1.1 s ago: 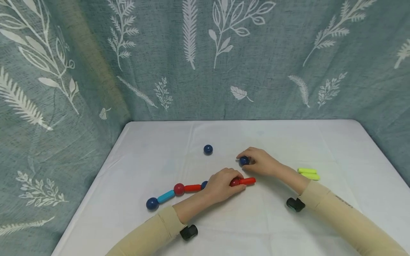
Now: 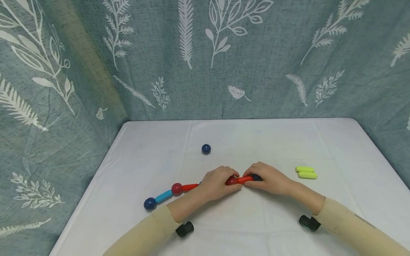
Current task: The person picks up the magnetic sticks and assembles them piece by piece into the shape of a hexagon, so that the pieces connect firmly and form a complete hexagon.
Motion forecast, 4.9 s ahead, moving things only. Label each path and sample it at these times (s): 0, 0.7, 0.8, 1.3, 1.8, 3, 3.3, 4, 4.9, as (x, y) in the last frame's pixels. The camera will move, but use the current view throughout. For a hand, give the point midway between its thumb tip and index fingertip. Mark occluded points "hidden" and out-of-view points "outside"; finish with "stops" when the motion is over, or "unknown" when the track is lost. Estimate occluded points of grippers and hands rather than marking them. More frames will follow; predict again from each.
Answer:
red and blue magnetic stick-and-ball chain: (195, 186) (221, 171) (221, 170) (222, 168) (225, 167) (222, 171) (215, 170) (212, 180) (211, 189)
dark blue magnetic ball: (257, 177) (270, 166) (271, 165) (269, 162) (264, 158) (254, 156) (253, 156) (245, 157) (242, 159)
left hand: (231, 180) (179, 179) (175, 183) (189, 195) (205, 203) (218, 166) (210, 170) (208, 174) (233, 158)
right hand: (235, 180) (249, 168) (249, 166) (248, 163) (244, 158) (236, 155) (234, 155) (236, 156) (283, 159)

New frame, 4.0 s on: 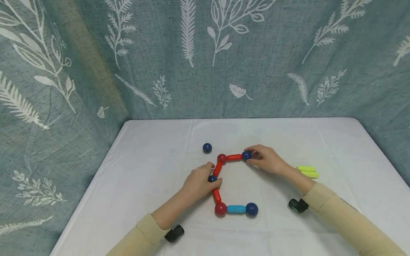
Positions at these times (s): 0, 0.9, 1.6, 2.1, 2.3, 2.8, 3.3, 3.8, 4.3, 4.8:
red and blue magnetic stick-and-ball chain: (213, 179) (212, 188) (211, 189) (210, 192) (210, 192) (207, 198) (205, 206) stops
dark blue magnetic ball: (247, 156) (243, 158) (242, 158) (240, 159) (240, 159) (234, 161) (226, 164) stops
yellow-green magnetic stick: (306, 169) (306, 169) (297, 164) (255, 161) (252, 162) (246, 163) (239, 165) stops
left hand: (209, 172) (234, 157) (235, 157) (233, 157) (233, 157) (227, 159) (224, 163) stops
right hand: (237, 155) (284, 159) (279, 163) (241, 160) (238, 161) (242, 163) (237, 164) (233, 163) (215, 142) (199, 146)

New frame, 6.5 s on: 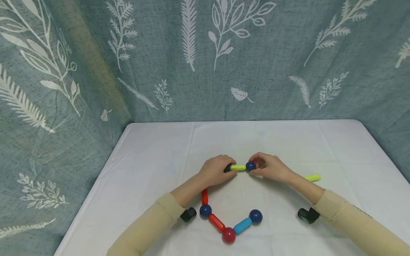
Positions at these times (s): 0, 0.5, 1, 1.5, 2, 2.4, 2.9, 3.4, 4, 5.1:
red and blue magnetic stick-and-ball chain: (205, 211) (209, 211) (209, 212) (209, 212) (209, 212) (209, 212) (208, 205) (211, 172) (211, 172) (217, 179)
dark blue magnetic ball: (227, 168) hidden hidden hidden hidden hidden (226, 168) (245, 152) (245, 154) (250, 157)
dark blue magnetic ball: (250, 166) (253, 167) (253, 167) (253, 167) (253, 167) (252, 167) (252, 167) (268, 164) hidden (265, 170)
yellow-green magnetic stick: (238, 167) (243, 167) (243, 167) (243, 167) (243, 167) (242, 168) (238, 168) (256, 158) (252, 162) (257, 165)
yellow-green magnetic stick: (313, 178) (313, 178) (307, 177) (301, 177) (265, 173) (262, 172) (260, 171) (272, 178) (258, 183) (259, 188)
left hand: (228, 167) (241, 164) (240, 165) (239, 165) (239, 165) (239, 166) (252, 216) (241, 206) (239, 195) (217, 154)
right hand: (241, 166) (244, 166) (272, 172) (284, 178) (253, 172) (250, 171) (241, 166) (256, 164) (249, 182) (248, 166)

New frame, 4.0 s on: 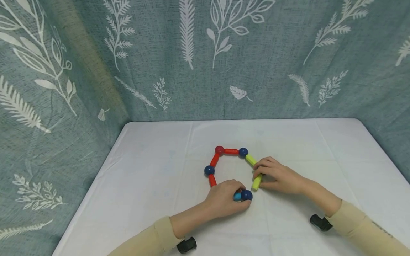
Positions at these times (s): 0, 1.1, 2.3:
red and blue magnetic stick-and-ball chain: (209, 171) (216, 178) (222, 178)
dark blue magnetic ball: (243, 153) (249, 156) (254, 153)
yellow-green magnetic stick: (251, 161) (256, 164) (262, 161)
left hand: (238, 194) (216, 153) (220, 187)
right hand: (247, 181) (247, 165) (246, 192)

